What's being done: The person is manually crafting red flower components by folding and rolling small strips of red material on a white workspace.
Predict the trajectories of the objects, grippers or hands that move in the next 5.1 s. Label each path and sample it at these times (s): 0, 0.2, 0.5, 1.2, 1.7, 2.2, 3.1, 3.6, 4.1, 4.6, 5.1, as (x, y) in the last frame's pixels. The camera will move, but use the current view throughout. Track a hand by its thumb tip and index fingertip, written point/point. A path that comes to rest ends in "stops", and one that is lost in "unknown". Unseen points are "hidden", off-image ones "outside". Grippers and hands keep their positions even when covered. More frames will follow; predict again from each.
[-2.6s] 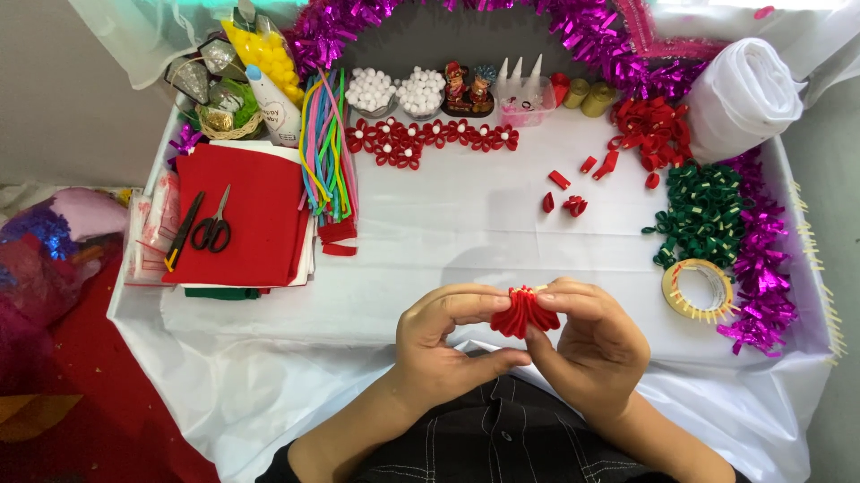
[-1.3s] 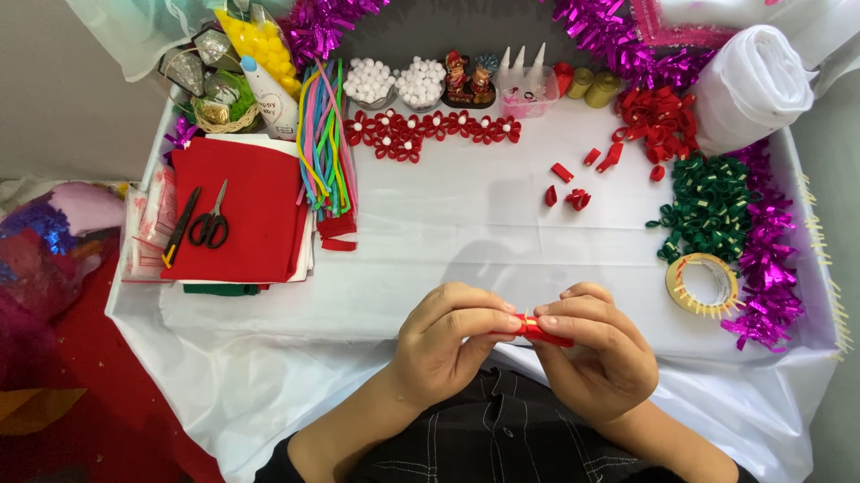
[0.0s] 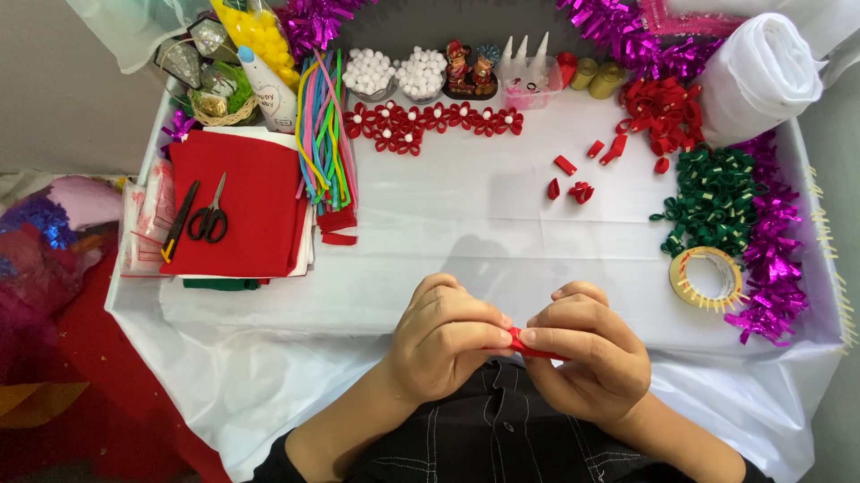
red felt loop flower: (524, 343) (523, 346) (518, 348) (522, 345) (513, 285) (493, 255) stops
left hand: (503, 342)/(507, 339) (497, 342)/(508, 345) (496, 342)/(508, 349) (499, 342)/(494, 338) (505, 312)/(474, 287) (475, 274)/(476, 251) (455, 380)/(473, 369) (352, 425)/(367, 417) (326, 474)/(340, 473) (450, 278)/(463, 267) (477, 270)/(480, 256)
right hand: (525, 336)/(528, 337) (522, 338)/(527, 339) (524, 343)/(524, 339) (517, 354)/(519, 328) (527, 304)/(544, 298) (500, 265)/(506, 256) (516, 316)/(523, 306) (627, 416)/(613, 421) (651, 432)/(637, 443) (525, 288)/(518, 273) (504, 278)/(499, 269)

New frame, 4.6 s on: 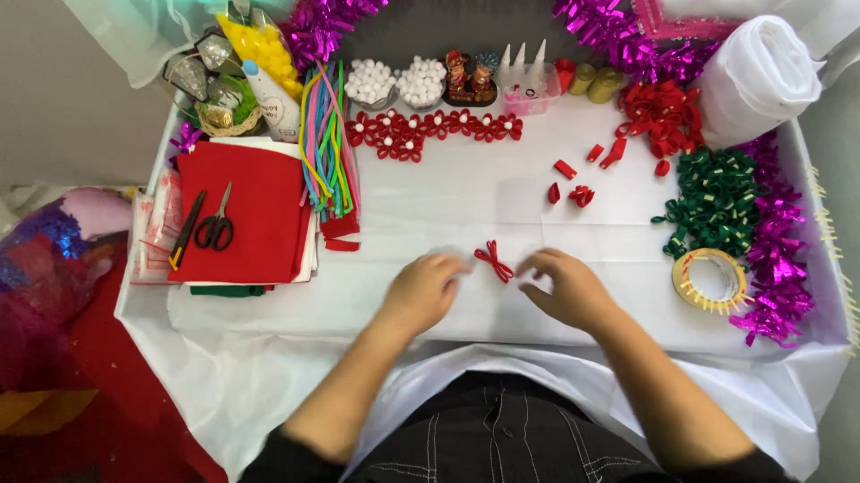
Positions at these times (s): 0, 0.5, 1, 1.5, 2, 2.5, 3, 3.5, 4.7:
left hand: (451, 284)/(464, 272) (478, 276)/(481, 262) (490, 282)/(480, 276) (482, 278)/(477, 268) (472, 269)/(476, 266) (478, 261)/(485, 245) (480, 264)/(486, 247) (483, 264)/(487, 249) (480, 265)/(483, 256)
right hand: (526, 293)/(519, 278) (506, 283)/(500, 275) (499, 286)/(497, 276) (497, 279)/(494, 269) (496, 276)/(495, 272) (501, 265)/(499, 257) (505, 267)/(496, 248) (504, 267)/(496, 252) (505, 270)/(495, 261)

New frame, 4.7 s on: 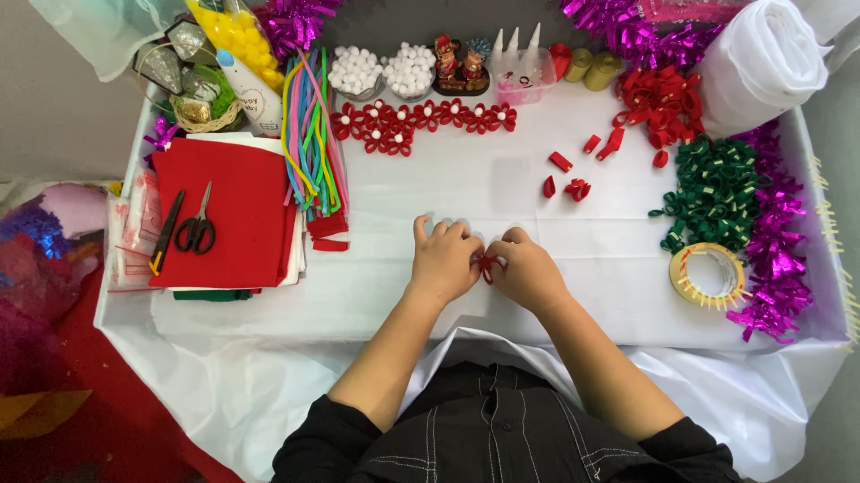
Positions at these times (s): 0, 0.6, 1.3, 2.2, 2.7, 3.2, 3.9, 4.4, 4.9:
left hand: (474, 263)/(477, 253) (469, 262)/(474, 260) (467, 269)/(469, 257) (469, 260)/(475, 249) (467, 258)/(480, 253) (473, 269)/(480, 252) (476, 299)/(479, 266) (467, 288)/(464, 263) (463, 290)/(460, 263)
right hand: (499, 268)/(490, 258) (499, 269)/(488, 265) (497, 286)/(501, 275) (512, 260)/(503, 250) (506, 260)/(497, 258) (510, 265)/(503, 258) (507, 290)/(497, 283) (494, 288)/(494, 282) (495, 293)/(505, 276)

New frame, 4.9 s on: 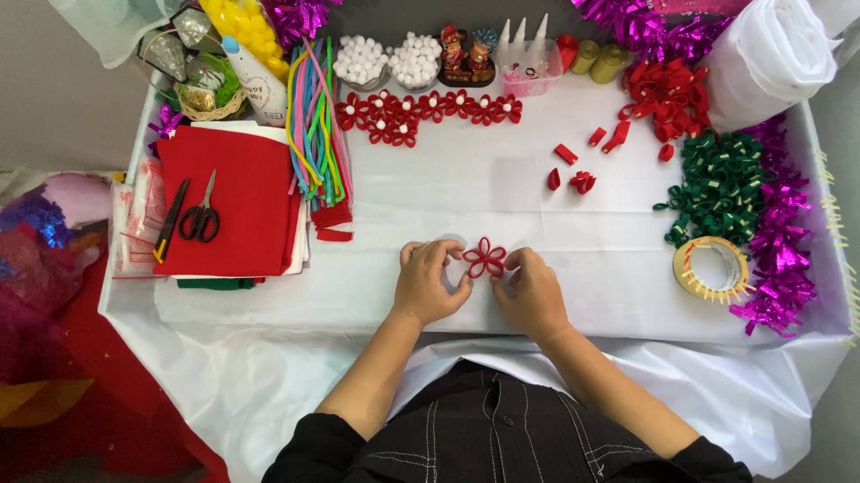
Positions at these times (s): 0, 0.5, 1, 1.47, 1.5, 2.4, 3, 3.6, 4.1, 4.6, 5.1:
small white pom-pom: hidden hidden hidden hidden hidden hidden hidden hidden hidden (460, 203) (482, 258)
left hand: (466, 280)/(463, 253) (462, 262)/(467, 240) (468, 277)/(460, 241) (466, 279)/(459, 241) (466, 279)/(459, 241) (371, 131)/(375, 118) (335, 79)/(344, 63) (337, 78)/(343, 63) (342, 84)/(343, 70) (458, 208)/(457, 189) (482, 264)/(485, 251)
right hand: (497, 284)/(507, 268) (498, 282)/(509, 267) (509, 271)/(517, 262) (506, 274)/(512, 263) (506, 274)/(512, 263) (522, 267)/(528, 260) stops

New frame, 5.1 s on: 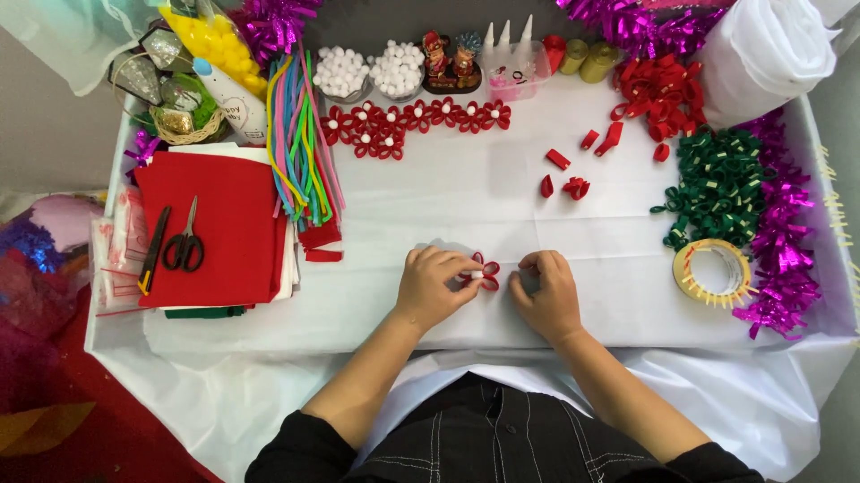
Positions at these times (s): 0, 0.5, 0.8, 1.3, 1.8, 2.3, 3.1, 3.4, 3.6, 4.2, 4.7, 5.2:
small white pom-pom: (477, 274) (475, 272) (474, 270) (455, 258) (484, 309) hidden hidden hidden hidden hidden hidden (483, 289)
left hand: (478, 280)/(480, 267) (477, 281)/(477, 262) (478, 277)/(476, 262) (453, 258)/(464, 254) (495, 314)/(489, 283) (522, 329)/(537, 320) (421, 307)/(514, 282) (410, 284)/(510, 262) (404, 275)/(506, 254) (455, 328)/(473, 259) (456, 371)/(429, 279) (385, 253)/(482, 225)
right hand: (517, 275)/(524, 268) (517, 275)/(525, 268) (518, 275)/(525, 268) (518, 273)/(526, 265) (494, 314)/(498, 308) (485, 370)/(479, 277) (465, 386)/(459, 282) (447, 421)/(423, 320) (449, 404)/(432, 297) (449, 435)/(416, 334) (447, 409)/(414, 312) (507, 339)/(471, 241)

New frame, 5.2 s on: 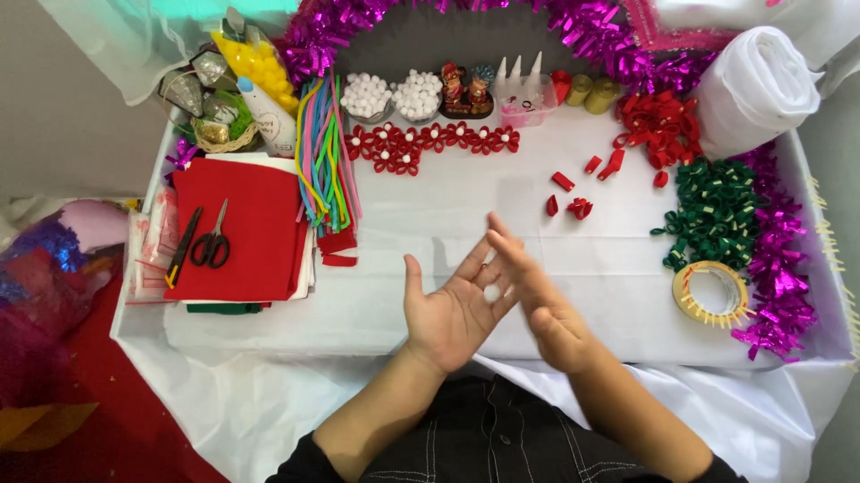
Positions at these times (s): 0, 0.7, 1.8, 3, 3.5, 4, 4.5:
small white pom-pom: (492, 293) (491, 289) (435, 282) (428, 290) (431, 291) (426, 265) (474, 241)
small piece of yellowish tape: hidden hidden hidden hidden hidden (680, 272) (532, 297)
left hand: (403, 255)/(493, 233) (420, 254)/(493, 235) (432, 283)/(441, 274) (425, 289)/(434, 281) (428, 291)/(436, 282) (436, 275)/(426, 254) (510, 303)/(506, 290)
right hand: (515, 326)/(485, 240) (485, 298)/(486, 276) (801, 310)/(815, 302) (695, 298)/(699, 289) (692, 297)/(681, 288) (691, 276)/(704, 264) (541, 300)/(564, 281)

